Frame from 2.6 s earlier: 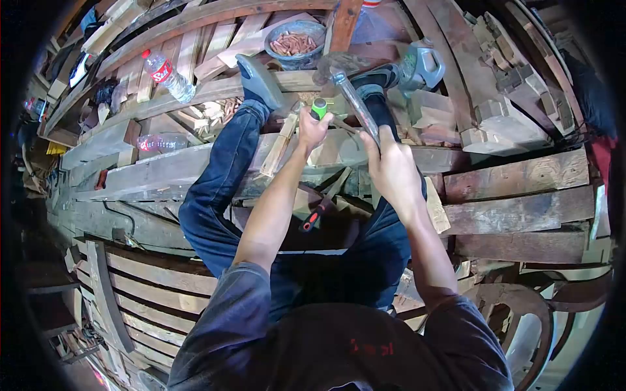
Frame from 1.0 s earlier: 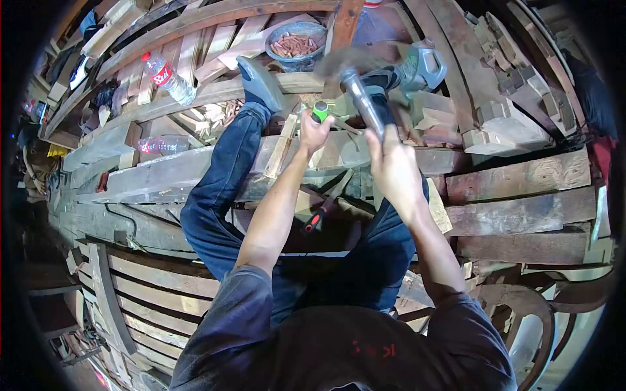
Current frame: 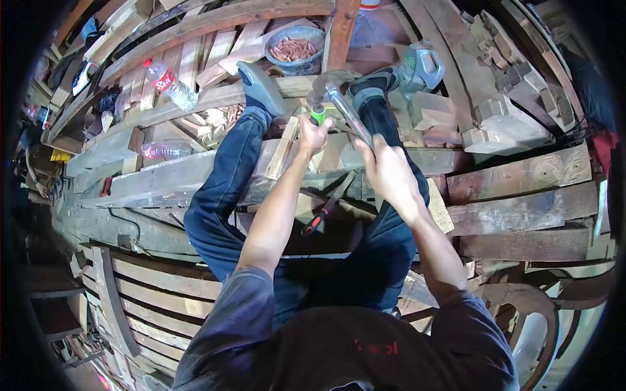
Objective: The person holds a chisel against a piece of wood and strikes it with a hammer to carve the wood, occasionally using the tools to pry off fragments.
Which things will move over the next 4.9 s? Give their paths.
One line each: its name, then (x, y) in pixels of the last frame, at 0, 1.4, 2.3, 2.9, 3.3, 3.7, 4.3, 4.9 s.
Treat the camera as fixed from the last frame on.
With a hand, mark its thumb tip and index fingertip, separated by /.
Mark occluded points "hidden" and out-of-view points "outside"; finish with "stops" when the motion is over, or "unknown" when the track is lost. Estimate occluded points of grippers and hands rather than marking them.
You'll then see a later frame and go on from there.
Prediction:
green-handled chisel: (317, 121) (285, 127) (294, 138) (302, 132) stops
claw hammer: (354, 121) (351, 169) stops
left hand: (331, 123)/(324, 126) (289, 113)/(285, 115) (304, 127)/(298, 130) (312, 121)/(308, 125) (313, 118)/(310, 126) (310, 116)/(306, 123) stops
right hand: (362, 146)/(374, 150) (353, 184)/(363, 189) stops

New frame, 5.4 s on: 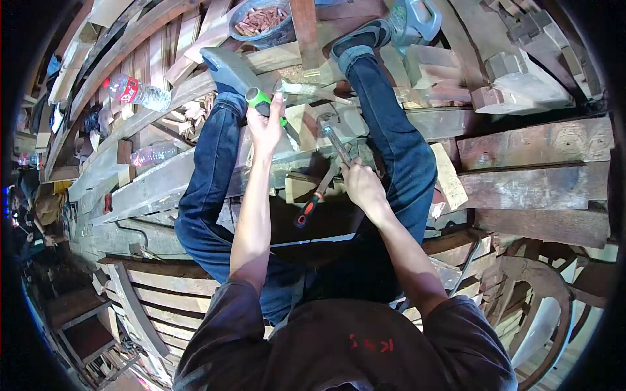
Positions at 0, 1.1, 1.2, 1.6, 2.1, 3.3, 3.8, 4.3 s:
green-handled chisel: (272, 112) (273, 109) (274, 109) (277, 107) (280, 110) (274, 115) (277, 114) (289, 111)
claw hammer: (339, 149) (347, 128) (347, 111) (325, 114) (318, 107) (309, 98) (305, 111) (307, 112)
left hand: (279, 94)/(276, 106) (281, 97)/(278, 104) (285, 97)/(280, 102) (291, 100)/(282, 88) (293, 98)/(286, 101) (285, 101)/(281, 107) (287, 101)/(282, 103) (302, 102)/(293, 97)
right hand: (344, 165)/(356, 169) (352, 146)/(360, 155) (352, 133)/(363, 147) (341, 141)/(362, 148) (335, 130)/(357, 127) (328, 126)/(348, 124) (320, 131)/(342, 127) (322, 137)/(343, 132)

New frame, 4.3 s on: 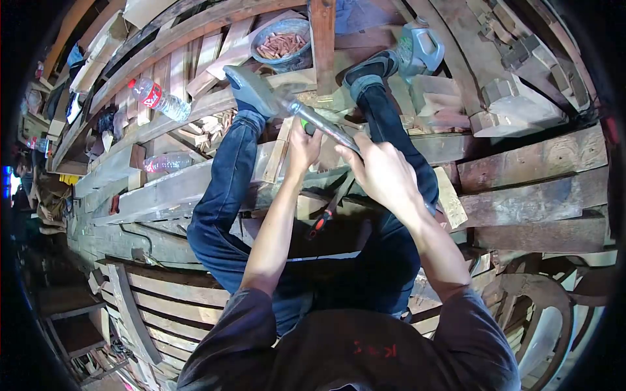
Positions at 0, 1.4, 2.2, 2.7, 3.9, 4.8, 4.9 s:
green-handled chisel: (309, 131) (289, 138) (256, 157) (251, 162) (251, 162) (268, 134) (268, 134)
claw hammer: (332, 130) (351, 136) (358, 169) (363, 179) (342, 190) (339, 146) (341, 146)
notched wood block: (328, 152) (328, 152) (328, 152) (328, 152) (307, 147) stops
left hand: (321, 123)/(314, 118) (299, 125)/(296, 131) (256, 140)/(254, 148) (253, 146)/(249, 150) (252, 147)/(249, 154) (274, 119)/(270, 125) (275, 121)/(269, 126)
right hand: (344, 151)/(360, 149) (358, 154)/(368, 162) (364, 181)/(373, 186) (367, 191)/(379, 198) (350, 202)/(362, 205) (343, 156)/(354, 166) (345, 156)/(352, 167)

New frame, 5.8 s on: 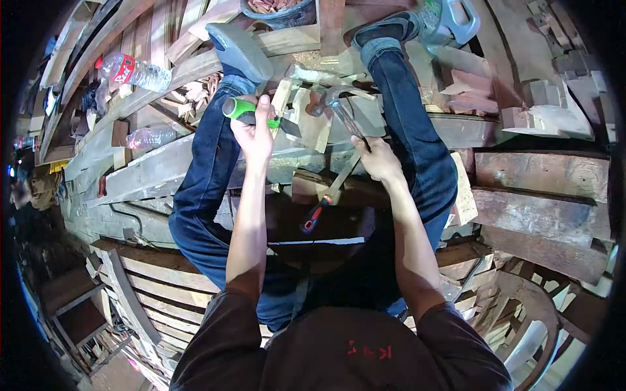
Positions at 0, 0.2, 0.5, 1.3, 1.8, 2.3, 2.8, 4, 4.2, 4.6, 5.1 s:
green-handled chisel: (260, 117) (260, 118) (259, 119) (261, 115) (262, 115) (264, 114) (270, 107) stops
claw hammer: (350, 125) (350, 124) (350, 124) (351, 124) (352, 124) (351, 123) (355, 93) (316, 98) (306, 64) (313, 59) (320, 97)
left hand: (265, 97)/(260, 104) (264, 99)/(258, 105) (262, 100)/(256, 106) (266, 96)/(259, 102) (269, 97)/(261, 102) (272, 95)/(265, 103) (280, 93)/(277, 100) (282, 90)/(280, 96) stops
right hand: (353, 138)/(360, 146) (354, 138)/(361, 147) (354, 137)/(363, 150) (354, 136)/(363, 151) (355, 136)/(364, 152) (356, 137)/(363, 153) (363, 114)/(372, 135) (340, 128)/(365, 129) (337, 120)/(365, 115) (342, 114)/(368, 115) (345, 126)/(366, 121)

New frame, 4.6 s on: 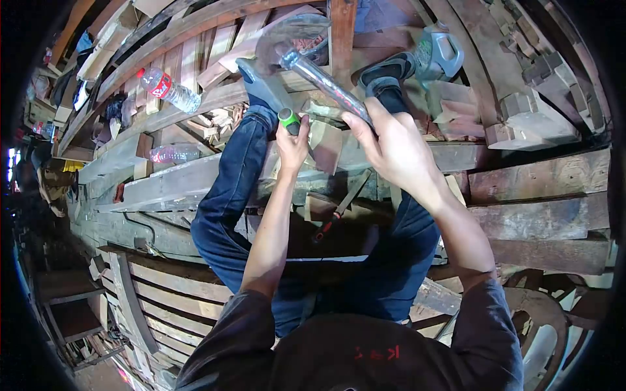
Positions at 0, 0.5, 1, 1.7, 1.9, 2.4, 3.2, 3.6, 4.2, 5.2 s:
green-handled chisel: (295, 130) (297, 129) (300, 128) (301, 129) (288, 134) (265, 147) (275, 153) (282, 125) (290, 118) (292, 120)
claw hammer: (334, 90) (336, 116) (342, 91) (347, 111) (356, 139) (355, 159) (362, 156) stops
left hand: (305, 118)/(303, 119) (308, 115)/(303, 119) (311, 117)/(308, 120) (313, 117)/(308, 120) (299, 121)/(296, 124) (261, 129)/(259, 135) (282, 134)/(276, 140) (294, 110)/(287, 115) (302, 99)/(298, 107) (301, 101)/(297, 109)
right hand: (351, 123)/(368, 126) (352, 135)/(367, 134) (354, 125)/(372, 130) (361, 136)/(376, 138) (363, 155)/(374, 161) (360, 172)/(369, 175) (367, 169)/(372, 173) stops

